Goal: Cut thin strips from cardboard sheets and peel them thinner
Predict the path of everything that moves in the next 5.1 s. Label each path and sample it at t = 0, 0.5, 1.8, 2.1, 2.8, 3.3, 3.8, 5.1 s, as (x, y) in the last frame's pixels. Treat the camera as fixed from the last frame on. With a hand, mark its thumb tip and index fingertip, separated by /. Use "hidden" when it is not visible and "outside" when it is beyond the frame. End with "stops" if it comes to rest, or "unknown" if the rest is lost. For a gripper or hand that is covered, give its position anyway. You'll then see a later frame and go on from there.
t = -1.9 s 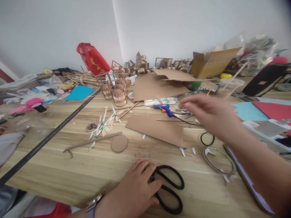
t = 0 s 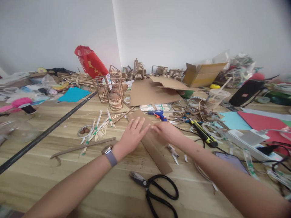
wide rectangular cardboard piece: (149, 134) (152, 134) (141, 142) (140, 142) (138, 143) (138, 143) (138, 143) (144, 145)
tapered cardboard strip: (155, 151) (156, 153) (144, 139) (145, 138) (148, 131) (142, 134) (140, 134) (148, 140)
black-handled scissors: (154, 188) (154, 188) (154, 188) (154, 188) (154, 188) (154, 191) (165, 193) (167, 194)
pen: hidden hidden (168, 139) (166, 138) (167, 136) (160, 136) (160, 133) (169, 137)
left hand: (138, 136)/(149, 126) (139, 137)/(157, 128) (115, 161)/(119, 147) (120, 157)/(123, 156) (129, 159)/(130, 157) (136, 190)/(138, 181) (152, 191)/(148, 181) (136, 153)/(136, 136)
right hand: (155, 132)/(155, 128) (166, 146)/(167, 141) (165, 156)/(165, 144) (165, 153)/(163, 144) (165, 141)/(163, 140) (164, 143)/(157, 143) (163, 141)/(158, 139) (167, 143)/(167, 143)

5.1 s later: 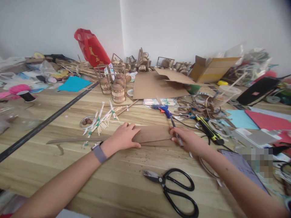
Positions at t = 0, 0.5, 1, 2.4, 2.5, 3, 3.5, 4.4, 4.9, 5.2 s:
wide rectangular cardboard piece: (148, 139) (150, 140) (153, 135) stops
pen: (176, 132) (176, 135) (186, 138) stops
left hand: (139, 146)/(140, 129) (139, 145)/(140, 131) (133, 140)/(137, 141) (124, 142)/(132, 139) stops
right hand: (172, 138)/(171, 138) (173, 140)/(171, 142) (184, 143)/(179, 143) stops

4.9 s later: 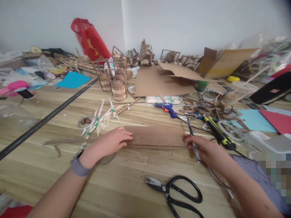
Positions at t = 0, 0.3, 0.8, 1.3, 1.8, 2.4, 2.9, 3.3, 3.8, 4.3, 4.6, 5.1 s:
tapered cardboard strip: (157, 136) (158, 136) (158, 137) (163, 137) (167, 137) (164, 140) stops
pen: (194, 141) (193, 141) (194, 140) (194, 141) (193, 140) (225, 141) (190, 149) (192, 147) (220, 141) (200, 147) (193, 148) (192, 149)
left hand: (125, 143)/(134, 140) (124, 141)/(133, 139) (123, 141)/(137, 141) (147, 140)/(161, 144) (152, 140)/(173, 141) (153, 141)/(176, 141) (152, 142)/(178, 141) stops
right hand: (190, 146)/(185, 145) (190, 146)/(186, 146) (190, 145)/(185, 145) (190, 146)/(185, 146) (190, 145)/(185, 145) (206, 135)/(208, 139) (174, 147)/(172, 148) (177, 145)/(174, 147) (205, 142)/(204, 146) (182, 145)/(177, 147) (179, 146)/(174, 146) (178, 145)/(174, 148)

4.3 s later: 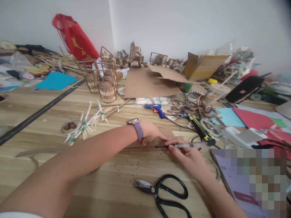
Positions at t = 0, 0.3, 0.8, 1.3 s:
pen: (184, 145) (179, 147) (178, 147) (199, 138)
right hand: (169, 145)/(165, 147) (166, 145)/(162, 146) (166, 145)/(162, 147) (190, 139)/(192, 147)

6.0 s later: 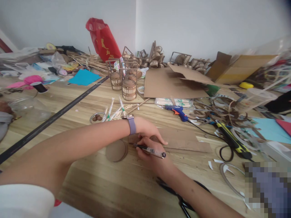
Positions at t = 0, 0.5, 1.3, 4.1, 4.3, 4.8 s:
wide rectangular cardboard piece: (170, 144) (170, 144) (170, 144) (181, 148) (179, 151) (177, 156)
tapered cardboard strip: (174, 140) (174, 139) (179, 140) (195, 140) stops
pen: (151, 151) (174, 151) (260, 156) (175, 121) stops
yellow and black utility knife: hidden hidden hidden hidden (257, 123) (245, 172)
right hand: (140, 148)/(138, 149) (158, 149)/(157, 151) (224, 146)/(224, 147) unknown

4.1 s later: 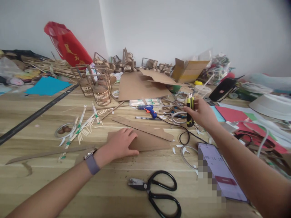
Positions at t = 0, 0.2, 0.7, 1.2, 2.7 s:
wide rectangular cardboard piece: (142, 141) (140, 145) (137, 149) (137, 147) (135, 147)
yellow and black utility knife: hidden (195, 110) (191, 148) (178, 183) (168, 186)
left hand: (136, 153)/(135, 139) (132, 157)/(133, 140) (132, 164)/(137, 141) (135, 161)/(139, 138) (133, 160)/(133, 138)

